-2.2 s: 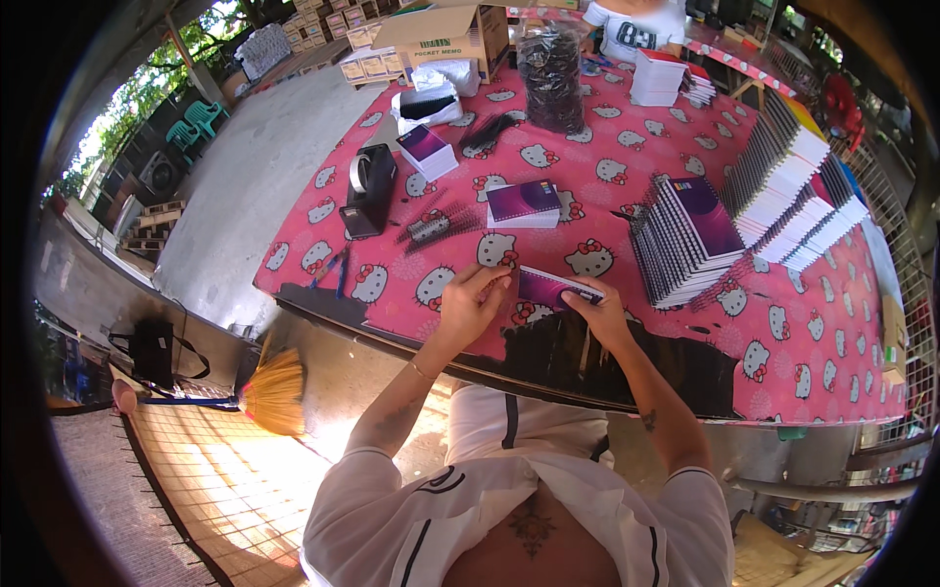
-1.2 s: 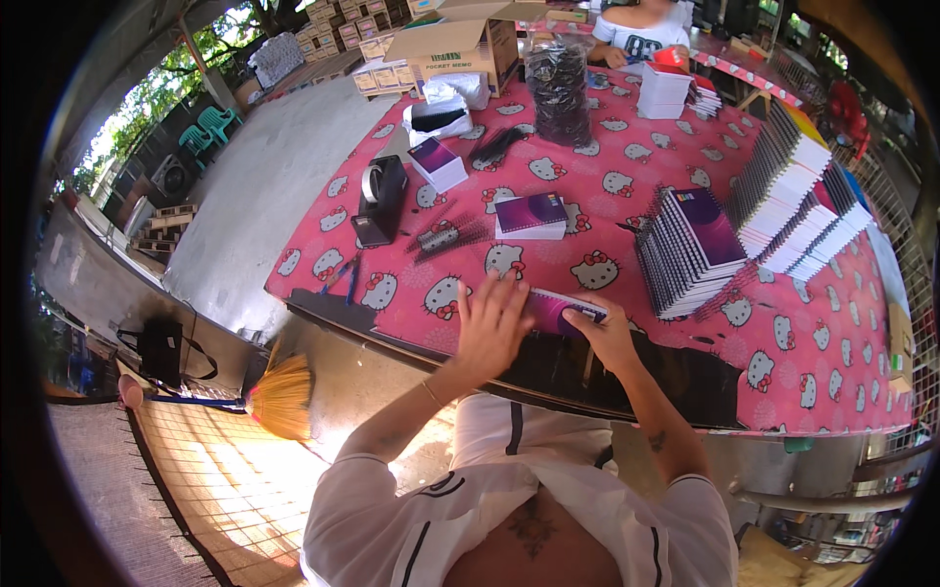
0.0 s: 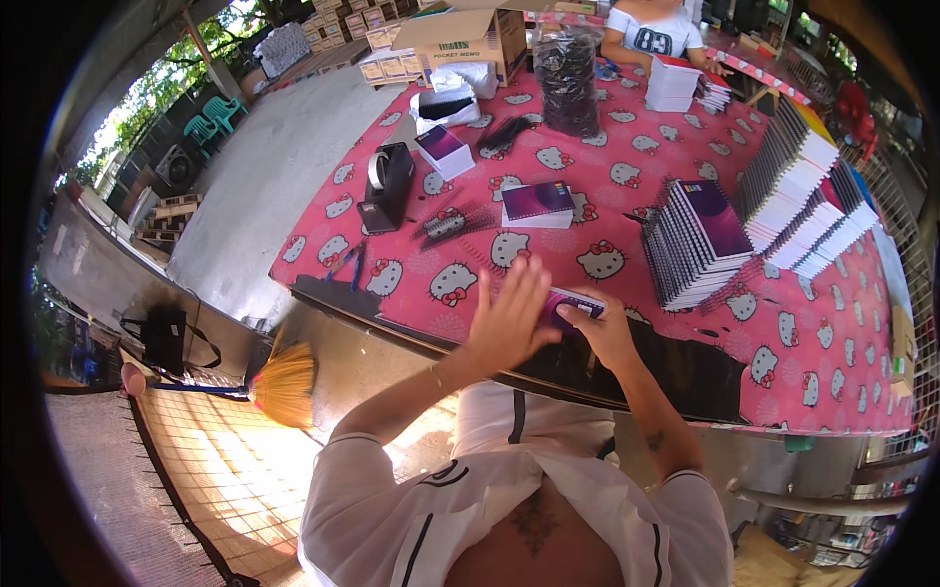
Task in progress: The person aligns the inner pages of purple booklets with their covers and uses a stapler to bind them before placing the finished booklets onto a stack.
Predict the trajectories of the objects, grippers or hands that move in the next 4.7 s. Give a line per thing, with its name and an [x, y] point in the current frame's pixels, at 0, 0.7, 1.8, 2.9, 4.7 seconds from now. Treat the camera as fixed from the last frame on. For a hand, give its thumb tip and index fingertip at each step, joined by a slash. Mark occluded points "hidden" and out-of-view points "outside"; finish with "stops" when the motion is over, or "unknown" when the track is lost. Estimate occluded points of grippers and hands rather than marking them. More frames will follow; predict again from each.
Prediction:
purple booklet: [564, 307] [551, 330] [563, 334] [700, 188] [713, 215]
black spiral coil: [555, 291] [547, 322] [564, 327] hidden hidden
left hand: [558, 328]/[538, 265] [554, 365]/[539, 307] [556, 332]/[559, 314] [671, 220]/[694, 211] [537, 203]/[536, 200]
right hand: [560, 312]/[557, 300] [545, 338]/[543, 318] [557, 341]/[559, 318] [733, 262]/[763, 238] [560, 231]/[567, 208]

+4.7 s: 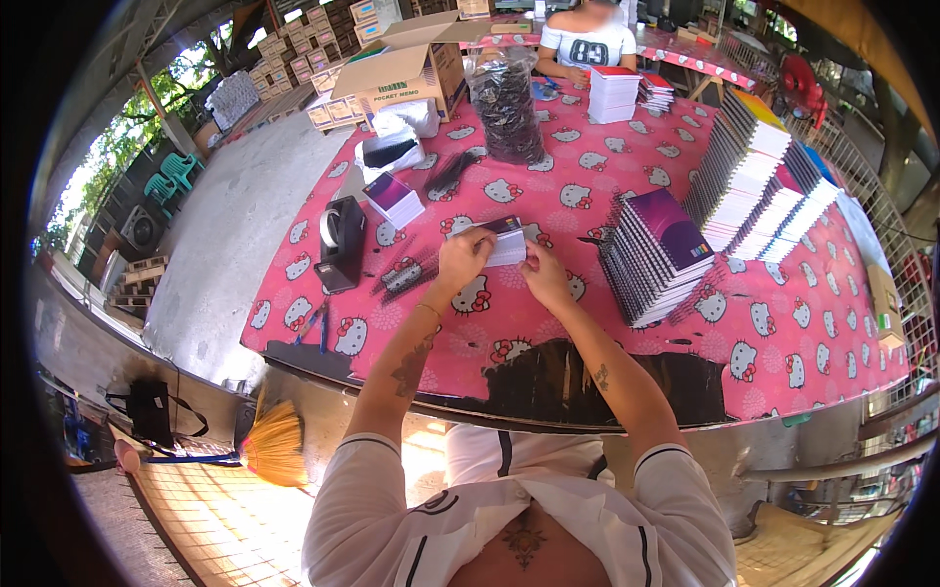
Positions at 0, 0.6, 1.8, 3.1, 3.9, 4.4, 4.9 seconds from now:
purple booklet: [499, 235] [500, 236] [506, 231] [515, 300] [508, 317] stops
left hand: [493, 240]/[492, 236] [492, 237]/[491, 236] [493, 225]/[491, 216] [497, 312]/[489, 279] [469, 325]/[465, 304] [455, 320]/[453, 306] [457, 314]/[454, 310]
right hand: [520, 263]/[524, 239] [526, 258]/[520, 235] [524, 249]/[530, 224] [523, 304]/[530, 290] [527, 320]/[518, 304] [529, 324]/[522, 310] [531, 322]/[524, 308]

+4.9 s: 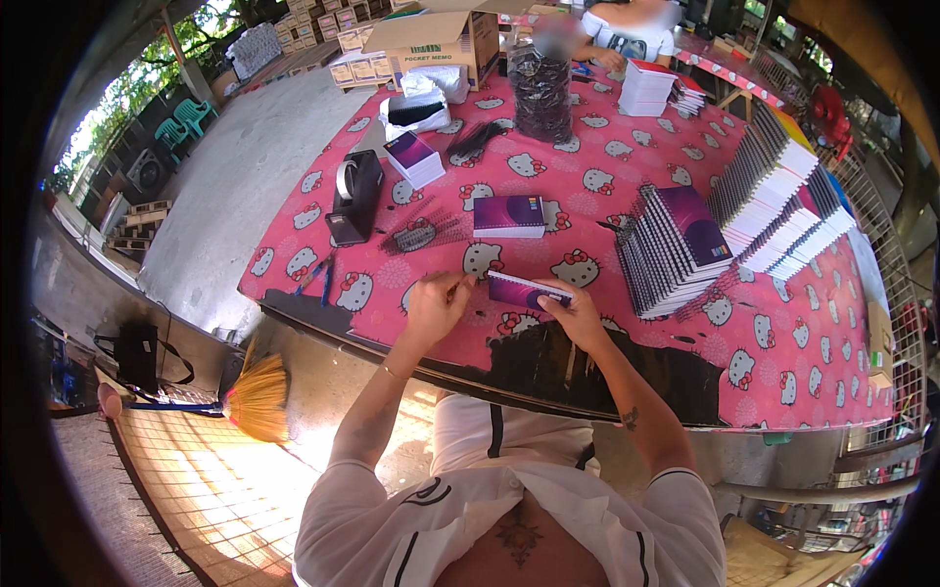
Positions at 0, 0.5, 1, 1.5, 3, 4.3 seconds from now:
purple booklet: [526, 292] [528, 293] [530, 292] [526, 290] [530, 309] [525, 318]
black spiral coil: [467, 279] [484, 272] [484, 276] [476, 273] [509, 291] [527, 309]
left hand: [468, 281]/[465, 277] [491, 291]/[488, 259] [485, 290]/[483, 262] [479, 287]/[478, 275] [508, 303]/[503, 288] [529, 342]/[505, 283]
right hand: [540, 299]/[535, 284] [540, 299]/[535, 284] [542, 297]/[536, 283] [541, 298]/[534, 285] [544, 311]/[536, 296] [523, 330]/[518, 312]

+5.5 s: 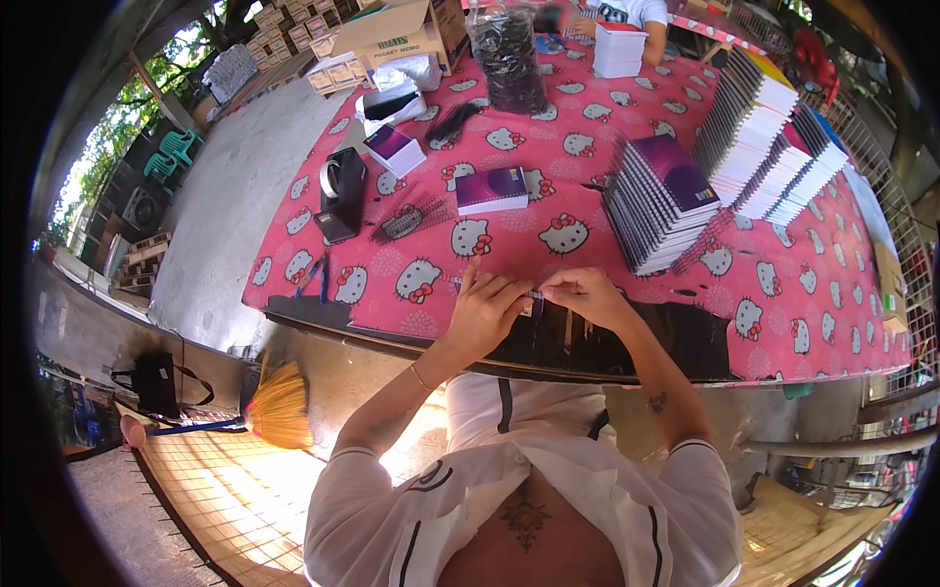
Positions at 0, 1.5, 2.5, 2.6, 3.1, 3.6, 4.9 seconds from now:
purple booklet: [526, 304] [669, 173] stops
left hand: [525, 304]/[526, 285] [593, 156]/[591, 140] [487, 193]/[488, 188] [487, 189]/[487, 186] [491, 190]/[489, 187] [490, 190]/[489, 188] [498, 187]/[491, 181]
right hand: [546, 295]/[541, 289] [702, 186]/[697, 165] [525, 222]/[533, 198] [523, 221]/[530, 197] [529, 209]/[526, 188] [523, 208]/[514, 192] [524, 205]/[523, 175]

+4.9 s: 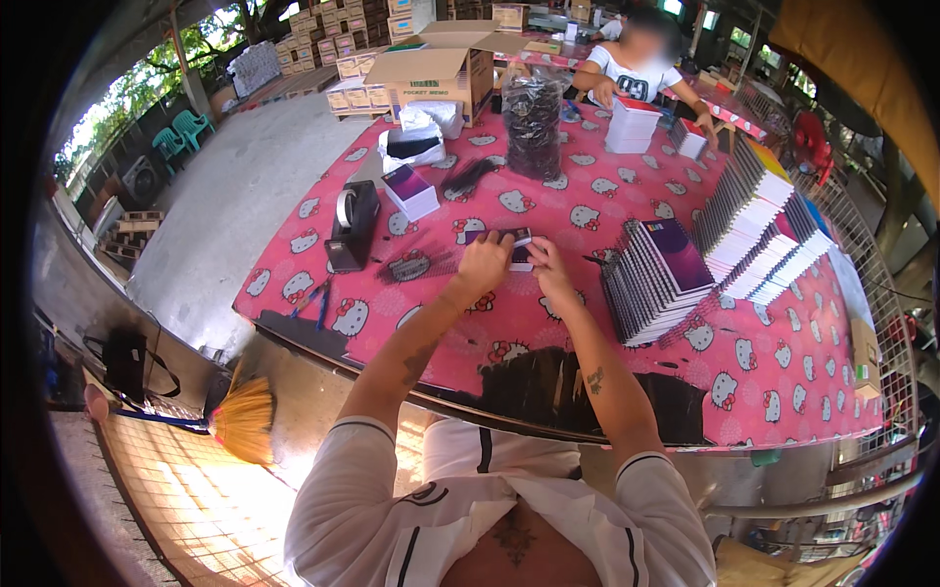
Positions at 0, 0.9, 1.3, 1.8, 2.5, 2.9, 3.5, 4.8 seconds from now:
purple booklet: [513, 247] [527, 312] [520, 316] [514, 317] [512, 317] [514, 317] [519, 337] [517, 351]
black spiral coil: hidden hidden hidden [449, 298] [459, 297] [477, 298] [492, 319] [506, 328]
left hand: [513, 247]/[507, 239] [478, 274]/[477, 255] [425, 238]/[424, 226] [458, 303]/[455, 290] [461, 292]/[449, 302] [481, 312]/[480, 293] [494, 327]/[488, 317] [500, 337]/[494, 324]
right hand: [533, 267]/[536, 238] [542, 315]/[547, 302] [534, 322]/[534, 308] [528, 318]/[522, 306] [527, 320]/[520, 309] [526, 319]/[521, 308] [533, 337]/[525, 323] [534, 350]/[527, 335]

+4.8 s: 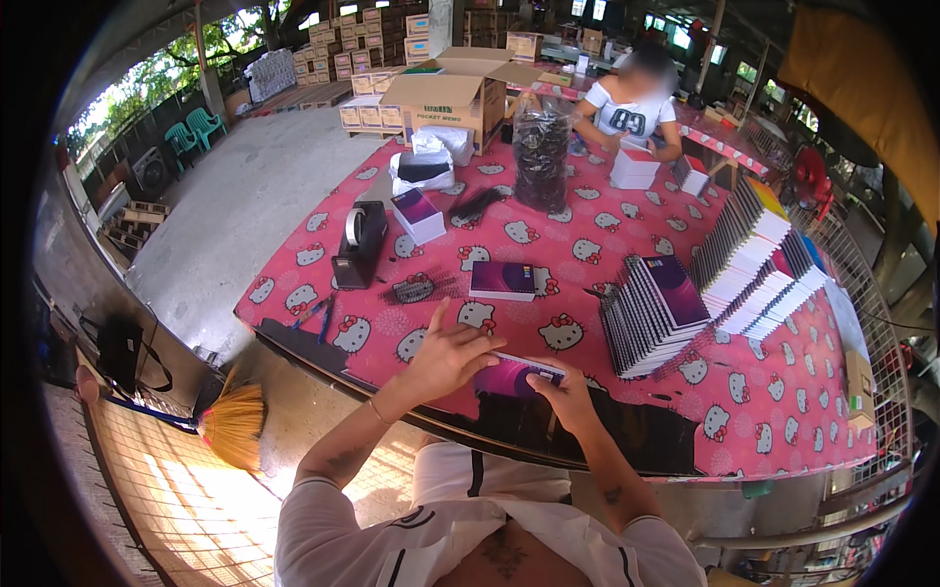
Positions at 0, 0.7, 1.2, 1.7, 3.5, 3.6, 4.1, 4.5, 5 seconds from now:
purple booklet: [513, 377] [518, 377] [516, 372] [517, 376] [524, 377] [523, 377] [523, 370] [524, 368] [634, 362]
black spiral coil: [502, 355] [511, 353] [516, 356] [516, 369] [532, 370] [531, 371] [526, 363] [529, 360] [656, 370]
left hand: [496, 364]/[490, 350] [511, 400]/[494, 342] [517, 424]/[504, 365] [508, 382]/[510, 349] [524, 374]/[524, 362] [525, 374]/[524, 360] [509, 369]/[521, 355] [511, 363]/[519, 352] [640, 364]/[650, 340]
right hand: [528, 377]/[522, 362] [525, 375]/[521, 357] [517, 381]/[511, 363] [511, 380]/[507, 367] [543, 374]/[543, 368] [544, 373]/[544, 369] [539, 373]/[545, 363] [541, 377]/[558, 349] [617, 397]/[664, 340]

